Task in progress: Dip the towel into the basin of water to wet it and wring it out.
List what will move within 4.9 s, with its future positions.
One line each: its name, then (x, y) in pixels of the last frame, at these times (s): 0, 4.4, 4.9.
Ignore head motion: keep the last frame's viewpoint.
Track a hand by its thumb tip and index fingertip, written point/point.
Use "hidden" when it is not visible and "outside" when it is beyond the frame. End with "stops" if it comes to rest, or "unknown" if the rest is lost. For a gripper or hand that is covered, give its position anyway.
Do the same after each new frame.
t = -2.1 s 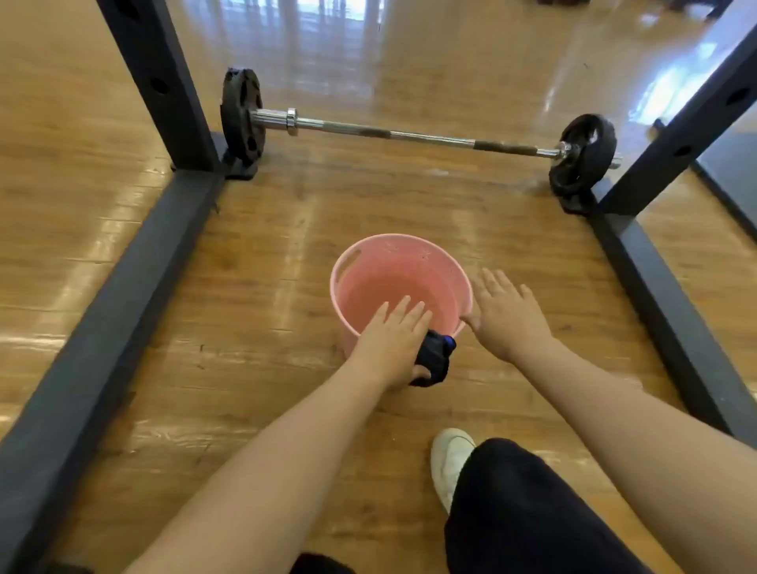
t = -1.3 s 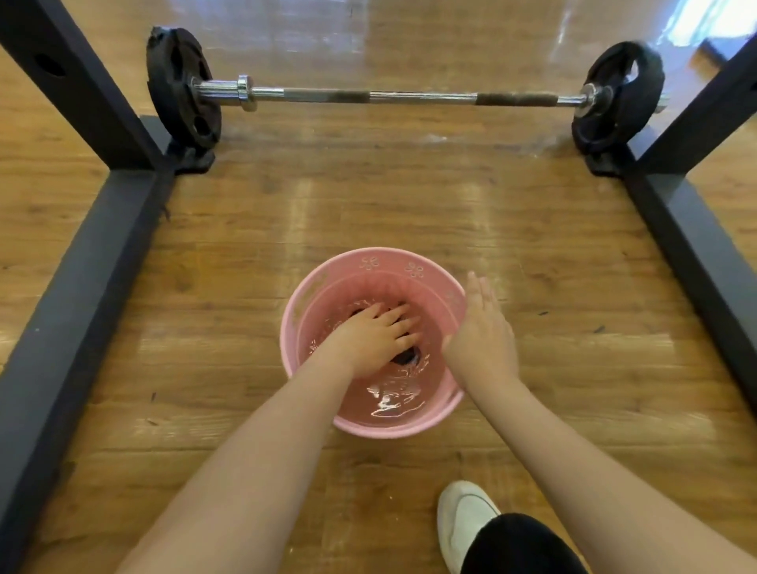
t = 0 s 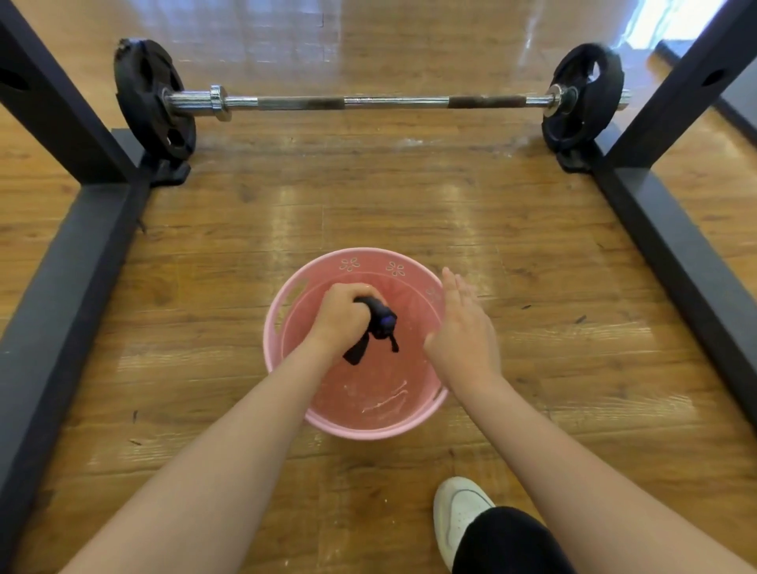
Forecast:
right hand: (440, 328)/(451, 260) (387, 336)/(437, 263) (381, 340)/(433, 264)

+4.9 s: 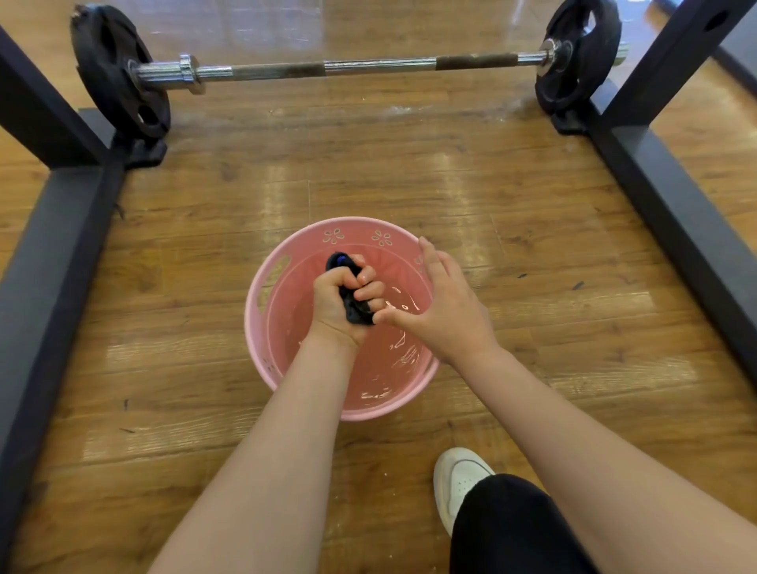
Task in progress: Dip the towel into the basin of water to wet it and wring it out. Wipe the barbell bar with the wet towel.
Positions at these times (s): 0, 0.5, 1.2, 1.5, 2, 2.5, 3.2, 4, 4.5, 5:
small black towel: (352, 296) (370, 300) (352, 302) (350, 296) (356, 293) (349, 296) (375, 311) (148, 500) hidden hidden
left hand: (360, 288)/(359, 267) (369, 252)/(383, 271) (338, 262)/(340, 285) (336, 247)/(344, 277) (350, 240)/(354, 273) (339, 246)/(340, 277) (351, 313)/(347, 260) (83, 510)/(41, 399) unknown
right hand: (371, 312)/(423, 230) (373, 302)/(422, 229) (388, 282)/(431, 226) (405, 291)/(431, 228) (415, 289)/(432, 229) (414, 288)/(431, 229) (408, 316)/(419, 246) (200, 456)/(167, 341) unknown

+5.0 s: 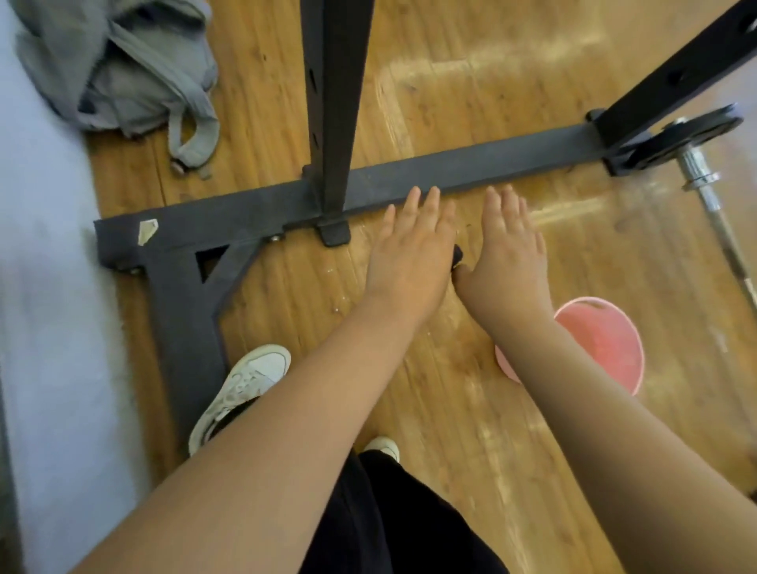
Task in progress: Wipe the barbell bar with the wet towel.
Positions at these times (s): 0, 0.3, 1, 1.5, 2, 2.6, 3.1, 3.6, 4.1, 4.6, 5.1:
small black towel: (457, 254) (529, 263) hidden hidden hidden hidden hidden hidden hidden hidden hidden
left hand: (433, 240)/(449, 181) (517, 230)/(527, 149) unknown
right hand: (459, 246)/(497, 180) (537, 249)/(612, 162) unknown

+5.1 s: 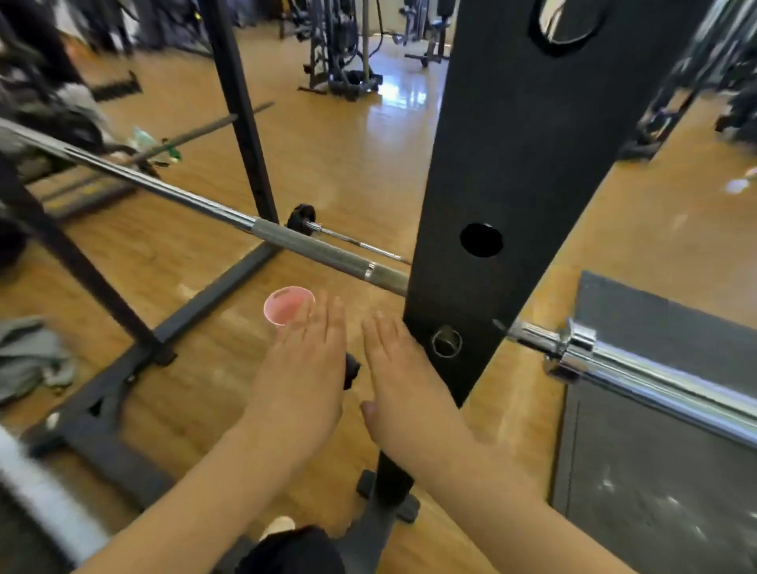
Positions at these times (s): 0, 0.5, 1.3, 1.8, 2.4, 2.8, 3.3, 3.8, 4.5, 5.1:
small black towel: (351, 369) (752, 484) outside outside outside outside outside outside outside outside
left hand: (332, 367)/(331, 277) (715, 432)/outside outside outside outside outside outside outside outside outside
right hand: (362, 382)/(363, 300) (686, 475)/(713, 371) outside outside outside outside outside outside outside outside

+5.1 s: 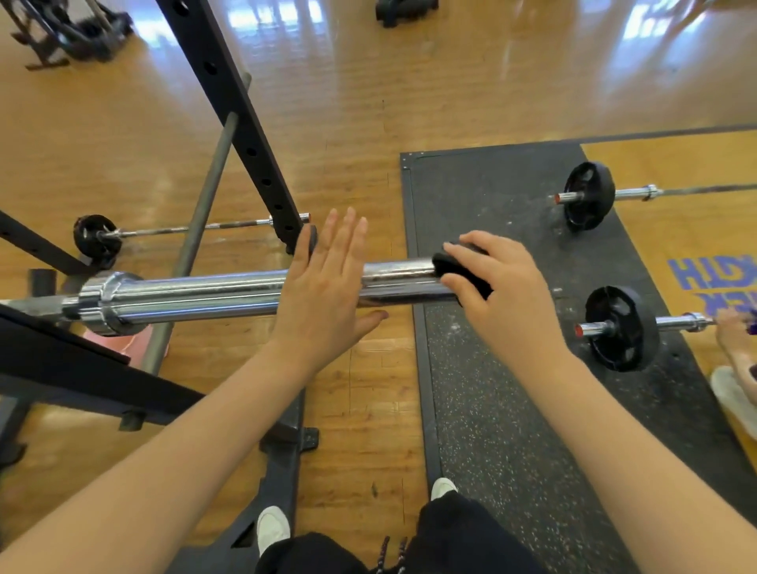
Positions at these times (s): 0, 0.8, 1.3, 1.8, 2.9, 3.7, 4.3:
small black towel: (461, 272) (454, 274) (461, 272) (460, 276) (448, 290) (457, 294) (455, 277)
long chrome barbell bar without plates: (254, 293) (292, 286) (297, 280) (293, 278) (308, 276) stops
left hand: (384, 311)/(358, 217) (155, 335)/(110, 248) (130, 337)/(131, 249) (132, 338)/(100, 261) (137, 331)/(122, 257) (139, 330)/(110, 265) (140, 337)/(114, 271)
right hand: (446, 275)/(447, 246) (446, 276)/(445, 256) (472, 273)/(457, 254) (464, 284)/(458, 262) (461, 290)/(450, 270) (467, 298)/(456, 278) (470, 284)/(460, 260)

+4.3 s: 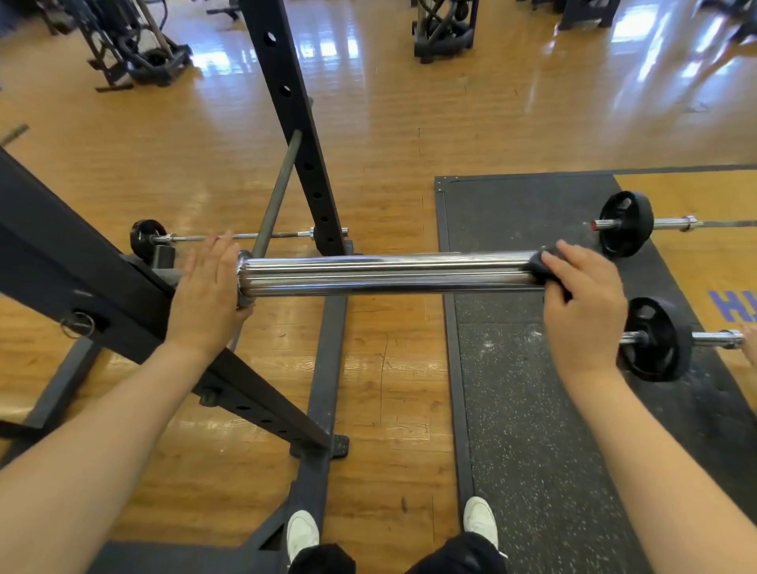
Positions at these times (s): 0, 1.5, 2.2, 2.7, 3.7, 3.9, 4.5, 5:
small black towel: (546, 269) (549, 291) (565, 266) (554, 278) (555, 283) (558, 273) (551, 282) (558, 264)
left hand: (244, 312)/(235, 250) (246, 305)/(252, 229) (238, 315)/(233, 243) (249, 304)/(252, 225) (257, 307)/(248, 224) (250, 321)/(235, 247) (252, 304)/(250, 221) (242, 311)/(234, 241)
right hand: (561, 275)/(551, 253) (561, 295)/(552, 274) (562, 272)/(563, 251) (558, 286)/(556, 263) (560, 288)/(560, 265) (560, 278)/(558, 258) (556, 284)/(552, 267) (563, 267)/(563, 247)

